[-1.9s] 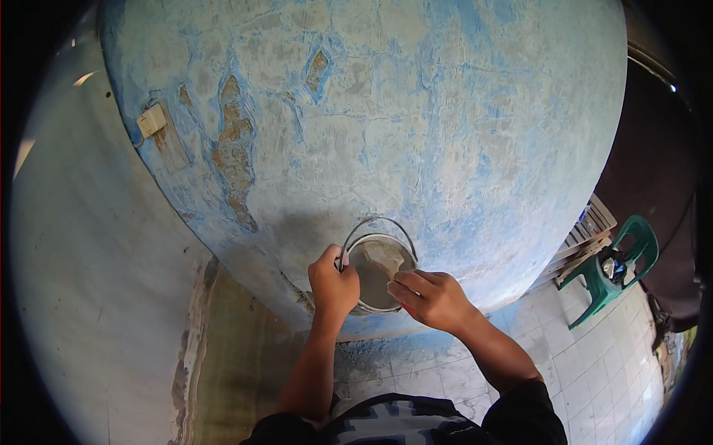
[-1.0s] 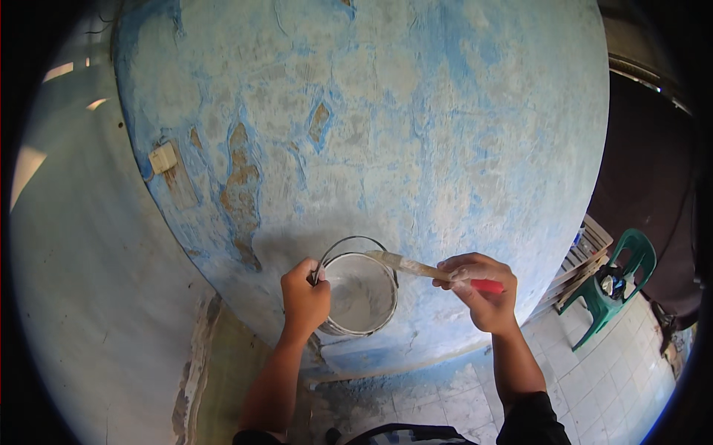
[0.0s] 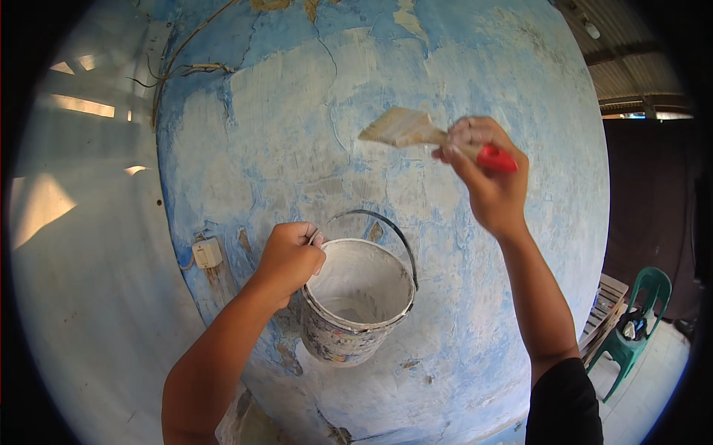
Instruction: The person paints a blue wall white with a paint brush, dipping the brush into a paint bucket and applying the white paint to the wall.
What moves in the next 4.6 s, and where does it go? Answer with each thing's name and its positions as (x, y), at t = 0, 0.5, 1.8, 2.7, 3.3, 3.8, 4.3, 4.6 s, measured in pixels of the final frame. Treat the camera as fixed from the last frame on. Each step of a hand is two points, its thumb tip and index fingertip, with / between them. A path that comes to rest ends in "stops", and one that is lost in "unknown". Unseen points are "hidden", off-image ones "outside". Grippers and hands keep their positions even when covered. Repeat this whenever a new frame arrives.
white paint bucket: (354, 298) (348, 276) (340, 285) (371, 271) (386, 271) (405, 273) stops
paint brush with red handle tip: (437, 139) (384, 117) (409, 178) (388, 74) (400, 102) (399, 123) (401, 113) (393, 117)
left hand: (319, 253)/(320, 252) (309, 247)/(312, 234) (306, 250)/(307, 245) (330, 236)/(332, 234) (346, 247)/(345, 241) (365, 252)/(364, 243) (361, 247)/(362, 244) (361, 240)/(362, 241)
right hand: (448, 151)/(449, 140) (391, 123)/(389, 117) (413, 173)/(416, 176) (391, 66)/(388, 70) (398, 98)/(403, 102) (396, 124)/(403, 126) (398, 117)/(408, 118) (393, 119)/(398, 117)

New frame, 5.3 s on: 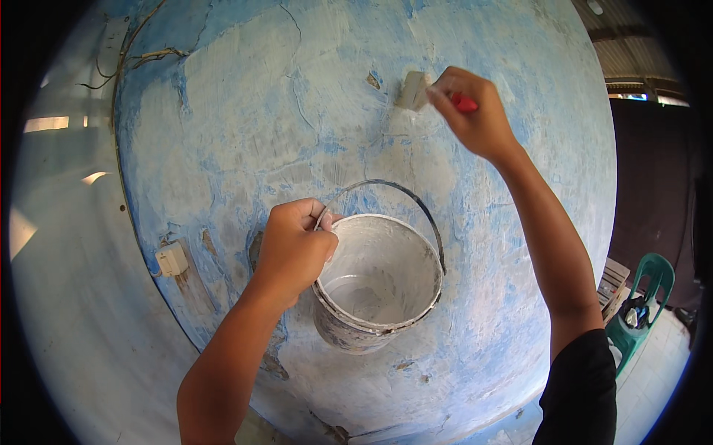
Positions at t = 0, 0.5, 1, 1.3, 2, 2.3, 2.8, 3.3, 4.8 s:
white paint bucket: (375, 281) (378, 280) (389, 270) (401, 272) (365, 285) (340, 299) (338, 319) (357, 353) (325, 423)
paint brush with red handle tip: (432, 96) (432, 101) (428, 100) (427, 75) (362, 99) (409, 149) (423, 179) (422, 220) (342, 438)
left hand: (327, 238)/(329, 236) (333, 237)/(335, 234) (340, 238)/(339, 229) (348, 250)/(346, 235) (310, 262)/(306, 252) (286, 270)/(278, 262) (292, 285)/(290, 286) (317, 342)/(311, 343) (294, 432)/(297, 437)
right hand: (431, 95)/(435, 97) (431, 97)/(439, 103) (424, 98)/(430, 103) (430, 78)/(429, 82) (367, 105)/(364, 102) (424, 139)/(419, 145) (432, 170)/(431, 176) (435, 218)/(431, 223) (353, 444)/(344, 437)

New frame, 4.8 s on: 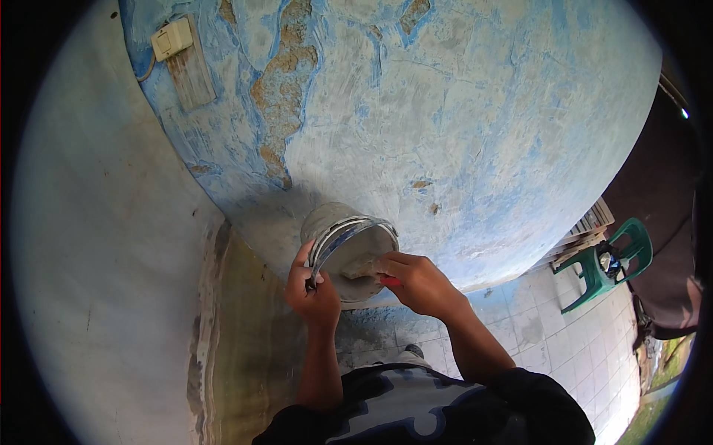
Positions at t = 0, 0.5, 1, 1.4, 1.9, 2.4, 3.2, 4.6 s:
white paint bucket: (351, 254) (359, 252) (387, 226) (428, 187) (514, 103) (545, 59) outside outside
paint brush with red handle tip: (372, 273) (394, 258) (443, 221) (506, 184) (614, 104) (635, 49) hidden hidden
left hand: (313, 270)/(316, 276) (320, 264)/(323, 269) (345, 231)/(341, 237) (381, 169)/(377, 166) (475, 65)/(475, 47) (524, 6)/(525, 2) unknown
right hand: (384, 281)/(376, 270) (402, 264)/(398, 255) (478, 223)/(475, 216) (540, 201)/(535, 192) (634, 147)/(627, 130) (634, 69)/(642, 62) unknown

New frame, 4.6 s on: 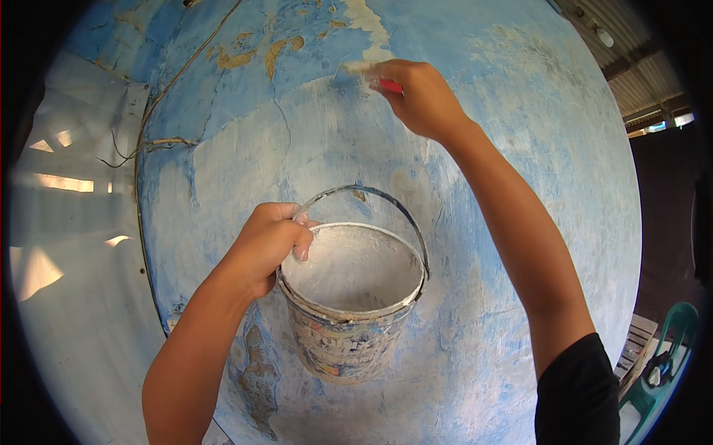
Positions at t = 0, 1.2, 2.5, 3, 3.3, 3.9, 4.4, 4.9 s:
white paint bucket: (350, 298) (337, 320) (381, 314) (395, 307) (394, 310) (423, 304) (439, 296) (429, 307)
paint brush with red handle tip: (373, 78) (382, 111) (420, 84) (425, 84) (438, 124) (455, 79) (457, 97) (449, 103)
left hand: (302, 254)/(313, 235) (289, 280)/(293, 260) (329, 277)/(331, 260) (347, 272)/(347, 254) (347, 273)/(346, 257) (374, 268)/(372, 252) (393, 261)/(391, 248) (382, 276)/(372, 261)
right hand: (382, 89)/(374, 84) (401, 133)/(391, 132) (434, 97)/(421, 94) (432, 93)/(426, 87) (441, 115)/(442, 120) (457, 73)/(453, 81) (464, 88)/(456, 94) (456, 90)/(448, 98)

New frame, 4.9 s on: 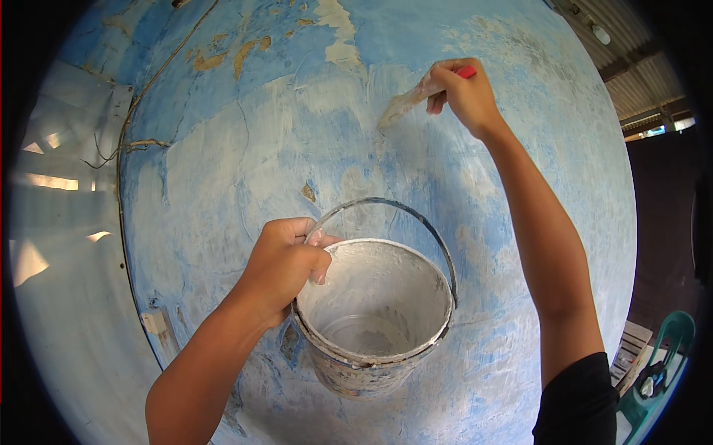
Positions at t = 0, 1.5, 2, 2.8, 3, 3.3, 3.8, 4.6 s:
white paint bucket: (371, 315) (307, 332) (322, 344) (400, 410) (427, 423) (469, 439) (517, 431) (501, 427)
paint brush with red handle tip: (422, 92) (325, 104) (402, 197) (504, 384) (528, 411) (530, 432) (532, 430) (556, 406)
left hand: (322, 274)/(310, 255) (263, 297)/(255, 288) (281, 314)/(272, 300) (352, 382)/(350, 383) (385, 400)/(381, 404) (432, 424)/(436, 423) (490, 418)/(509, 395) (470, 413)/(478, 402)
right hand: (429, 77)/(422, 88) (319, 107)/(332, 110) (406, 174)/(405, 190) (549, 396)/(543, 366) (545, 424)/(542, 407) (545, 435)/(538, 429) (547, 427)/(535, 428) (567, 409)/(560, 400)

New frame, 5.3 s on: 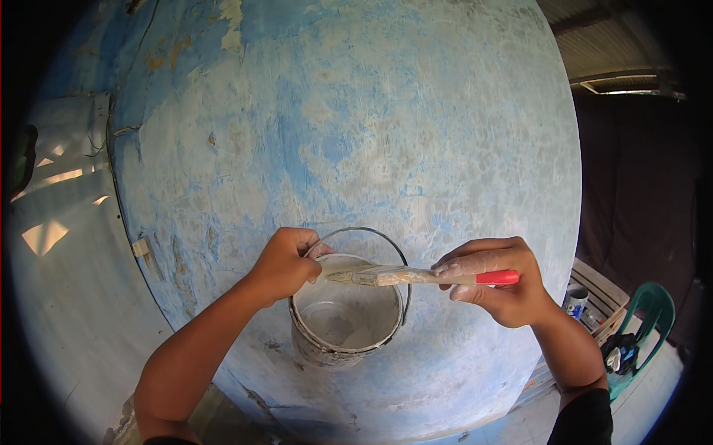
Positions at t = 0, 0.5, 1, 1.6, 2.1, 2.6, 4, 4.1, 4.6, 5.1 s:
white paint bucket: (344, 309) (317, 253) (286, 207) (284, 206) (279, 208) (288, 209) (261, 220) (261, 221) (279, 224) (309, 248)
paint brush with red handle tip: (421, 276) (375, 179) (303, 42) (314, 22) (308, 19) (322, 21) (316, 43) (318, 65) (337, 62) (350, 71)
left hand: (313, 272)/(308, 266) (288, 210)/(294, 199) (262, 163)/(263, 153) (253, 165)/(264, 156) (253, 171)/(261, 162) (257, 176)/(269, 166) (235, 196)/(227, 185) (235, 199)/(226, 188) (250, 202)/(240, 191) (270, 225)/(259, 214)
right hand: (447, 297)/(438, 272) (395, 218)/(391, 186) (310, 53)/(307, 40) (319, 26)/(319, 18) (315, 20)/(315, 16) (333, 26)/(331, 21) (322, 47)/(322, 41) (324, 65)/(324, 60) (346, 67)/(345, 60) (356, 77)/(350, 72)

